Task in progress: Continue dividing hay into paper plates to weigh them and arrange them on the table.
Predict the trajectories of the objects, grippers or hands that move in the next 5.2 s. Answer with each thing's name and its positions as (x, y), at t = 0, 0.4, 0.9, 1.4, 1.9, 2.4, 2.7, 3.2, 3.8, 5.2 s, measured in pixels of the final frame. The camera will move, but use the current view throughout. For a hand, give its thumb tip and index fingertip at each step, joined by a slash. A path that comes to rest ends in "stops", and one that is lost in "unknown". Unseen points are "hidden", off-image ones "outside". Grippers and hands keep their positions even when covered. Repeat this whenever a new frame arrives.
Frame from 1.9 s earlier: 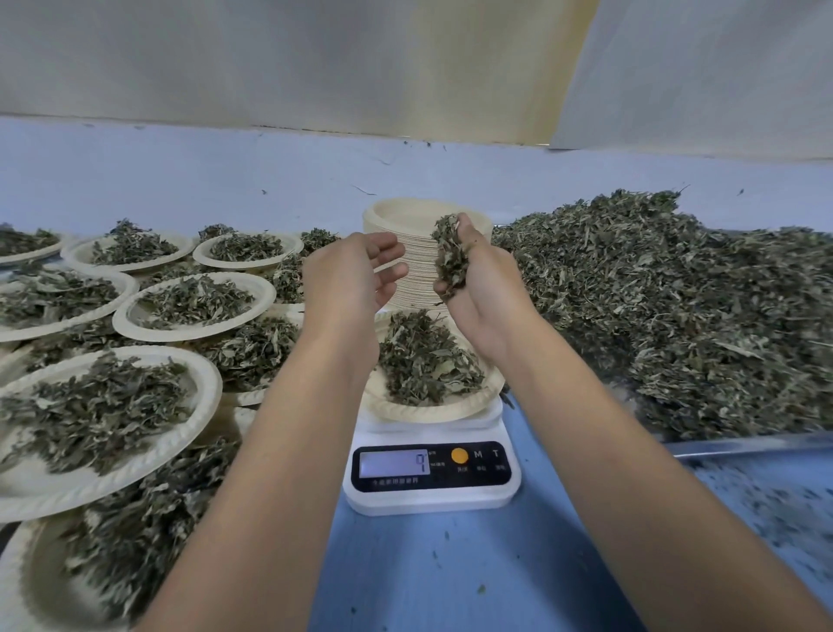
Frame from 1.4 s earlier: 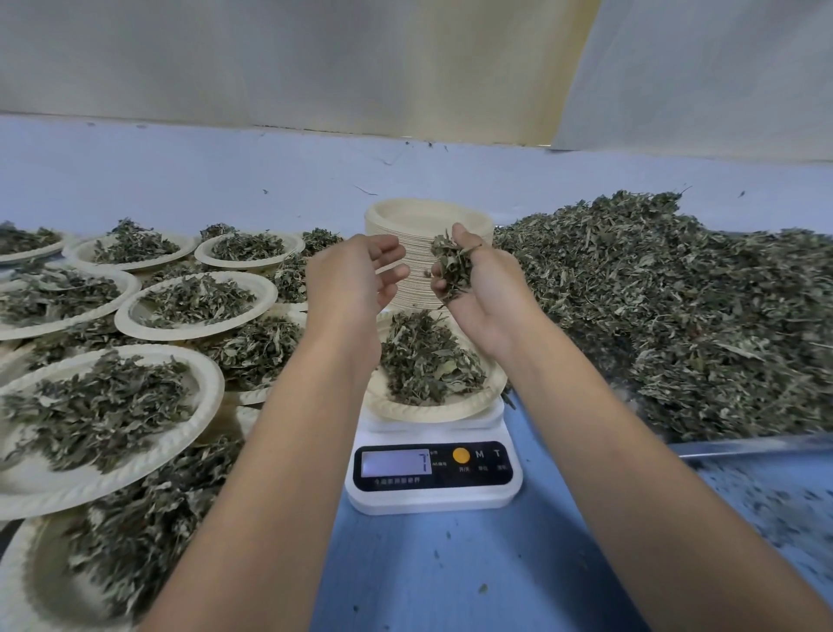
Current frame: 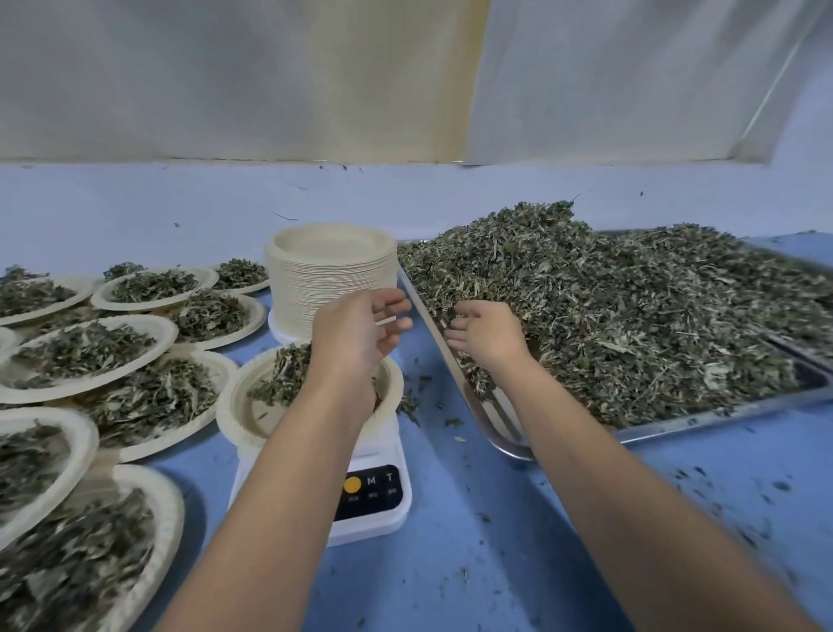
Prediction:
paper plate of hay: (307, 395) (307, 395) (307, 395) (311, 394) (176, 355) outside outside outside outside outside
left hand: (385, 303)/(404, 294) (274, 295)/(299, 277) (212, 347)/(218, 312) (230, 373)/(232, 341) (66, 345)/(71, 310) outside outside outside outside (224, 289)/(241, 274)
right hand: (464, 326)/(457, 315) (392, 277)/(389, 265) (382, 319)/(367, 305) (375, 325)/(363, 307) (266, 310)/(261, 308) outside outside outside (71, 276)/(66, 284) (315, 252)/(311, 257)

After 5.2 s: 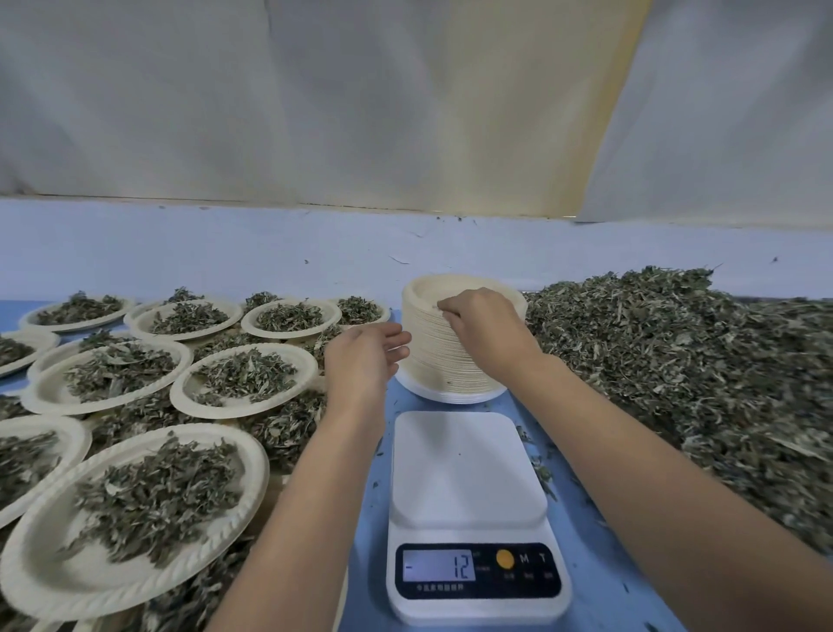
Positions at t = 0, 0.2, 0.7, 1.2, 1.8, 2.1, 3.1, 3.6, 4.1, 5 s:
paper plate of hay: (462, 295) (467, 288) (441, 349) (463, 451) (463, 464) (472, 464) stops
small tuft of hay: hidden hidden hidden hidden hidden hidden (561, 378) (454, 456) stops
left hand: (384, 338)/(401, 325) (385, 334)/(402, 323) (373, 354)/(381, 367) (355, 394)/(376, 433) (348, 409)/(359, 440) (411, 375)/(429, 387) (442, 349)/(473, 340) (430, 346)/(462, 341) (558, 374)/(597, 380) (558, 373)/(597, 377)
right hand: (456, 306)/(448, 310) (467, 297)/(446, 282) (461, 314)/(469, 282) (527, 392)/(524, 423) (535, 408)/(544, 426) (607, 407)/(606, 371) (548, 361)/(531, 339) (471, 365)/(451, 357) (631, 411)/(649, 380) (582, 392)/(598, 376)

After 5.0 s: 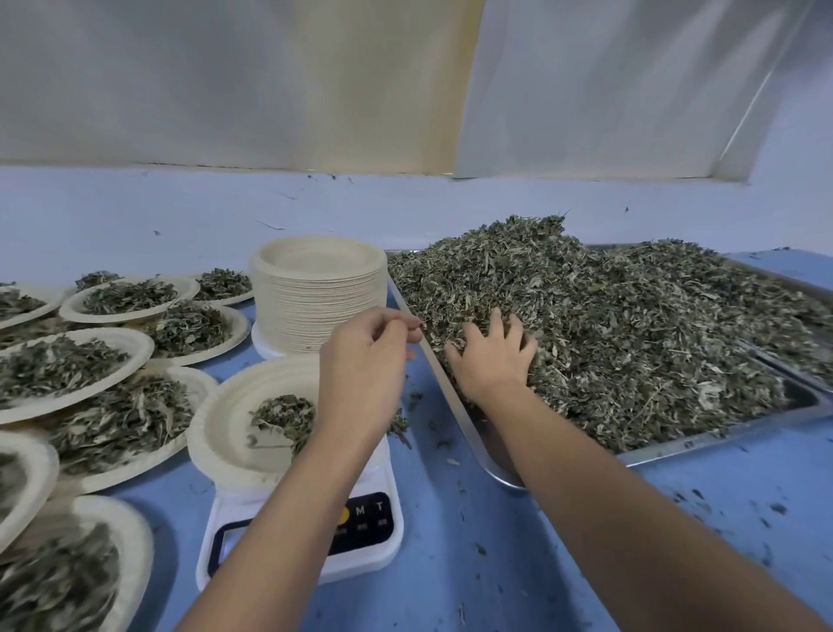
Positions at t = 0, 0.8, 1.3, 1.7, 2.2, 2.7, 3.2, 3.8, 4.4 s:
handful of hay: hidden hidden (480, 324) (304, 315) (289, 360) (311, 339) (293, 299) (284, 316) (244, 319)
left hand: (393, 321)/(426, 320) (386, 321)/(419, 321) (357, 318)/(389, 313) (201, 318)/(233, 301) (185, 316)/(206, 293) (196, 318)/(217, 296) (260, 284)/(297, 286) (277, 319)/(272, 295) (226, 306)/(233, 293)
right hand: (449, 341)/(466, 325) (463, 340)/(453, 327) (489, 280)/(482, 270) (304, 282)/(285, 278) (261, 349)/(264, 344) (300, 296)/(278, 309) (300, 260)/(271, 256) (298, 292)/(265, 275) (307, 322)/(272, 313)

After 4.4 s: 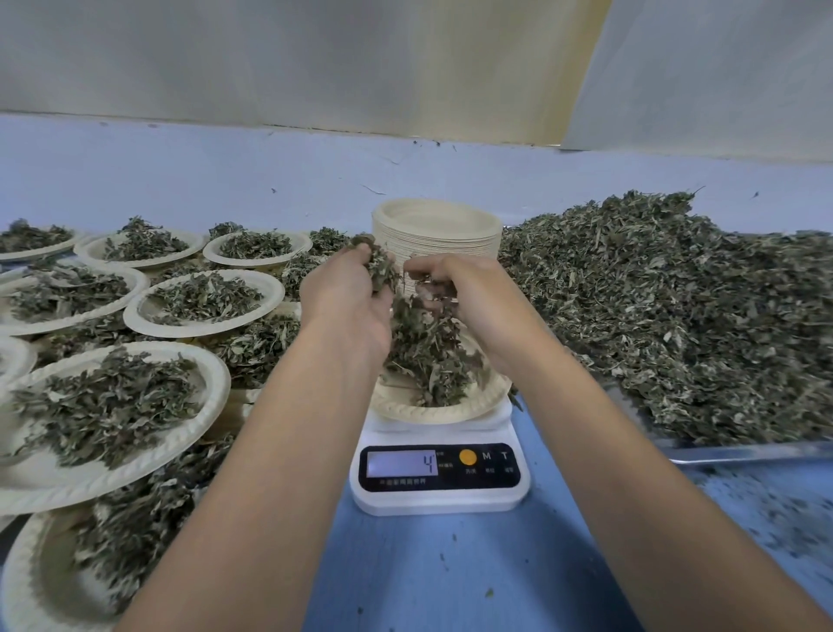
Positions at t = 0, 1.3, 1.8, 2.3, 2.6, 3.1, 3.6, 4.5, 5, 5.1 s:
handful of hay: (380, 267) (389, 275) (372, 280) (367, 280) (373, 281) (394, 285) (391, 277) (398, 275) stops
left hand: (369, 252)/(371, 242) (385, 253)/(398, 239) (362, 258)/(376, 249) (359, 260)/(372, 251) (363, 258)/(379, 251) (385, 251)/(403, 248) (378, 257)/(397, 250) (401, 251)/(415, 245) (397, 252)/(416, 251) (391, 254)/(408, 252)
right hand: (440, 275)/(406, 264) (390, 279)/(385, 258) (423, 270)/(422, 261) (419, 285)/(418, 282) (420, 276)/(419, 275) (395, 284)/(391, 261) (420, 273)/(424, 263) (398, 278)/(397, 254) (408, 278)/(410, 269) (421, 270)/(424, 261)

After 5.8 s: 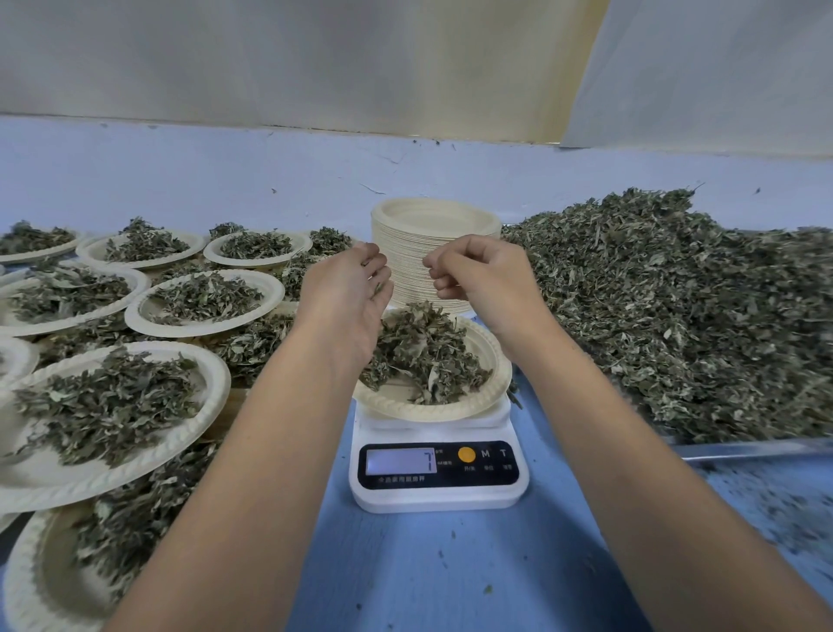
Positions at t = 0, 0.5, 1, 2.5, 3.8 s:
paper plate of hay: (432, 365) (432, 365) (432, 365) (432, 365) (235, 285)
left hand: (370, 245)/(385, 248) (456, 233)/(481, 222) (646, 299)/(671, 308) (335, 287)/(342, 269) (149, 272)/(158, 241)
right hand: (435, 264)/(428, 267) (480, 232)/(464, 236) (643, 277)/(624, 277) (504, 281)/(474, 282) (318, 269)/(311, 270)

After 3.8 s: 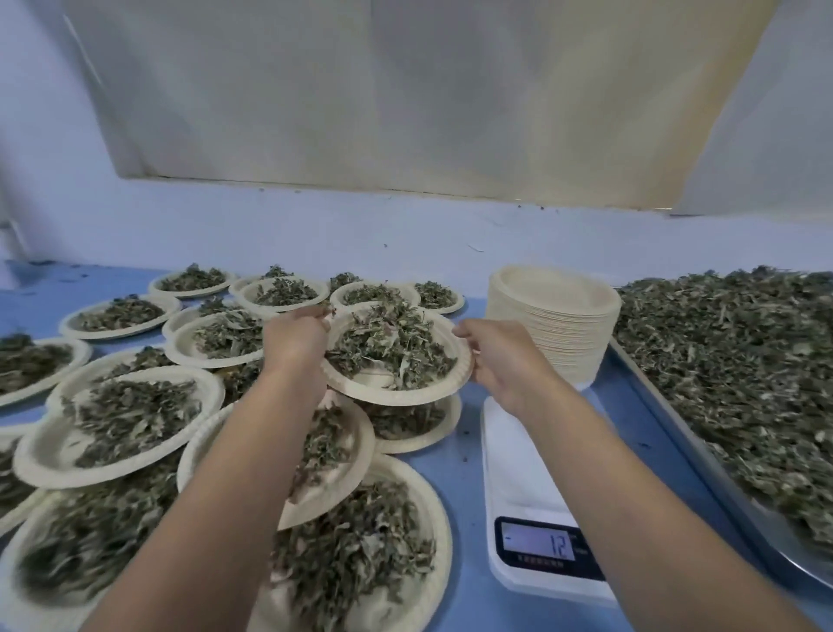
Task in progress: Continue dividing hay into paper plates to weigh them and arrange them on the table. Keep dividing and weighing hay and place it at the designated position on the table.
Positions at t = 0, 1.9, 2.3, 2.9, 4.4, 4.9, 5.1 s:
paper plate of hay: (394, 352) hidden hidden (196, 286) stops
empty paper plate: (556, 291) (556, 291) (556, 291) (556, 291) (555, 290) (556, 288) (568, 276)
right hand: (453, 337)/(446, 337) (299, 265)/(283, 256) (288, 269)/(267, 258) (336, 270)/(320, 258) (560, 306)/(542, 300) (562, 305)/(540, 283) (582, 294)/(557, 265)

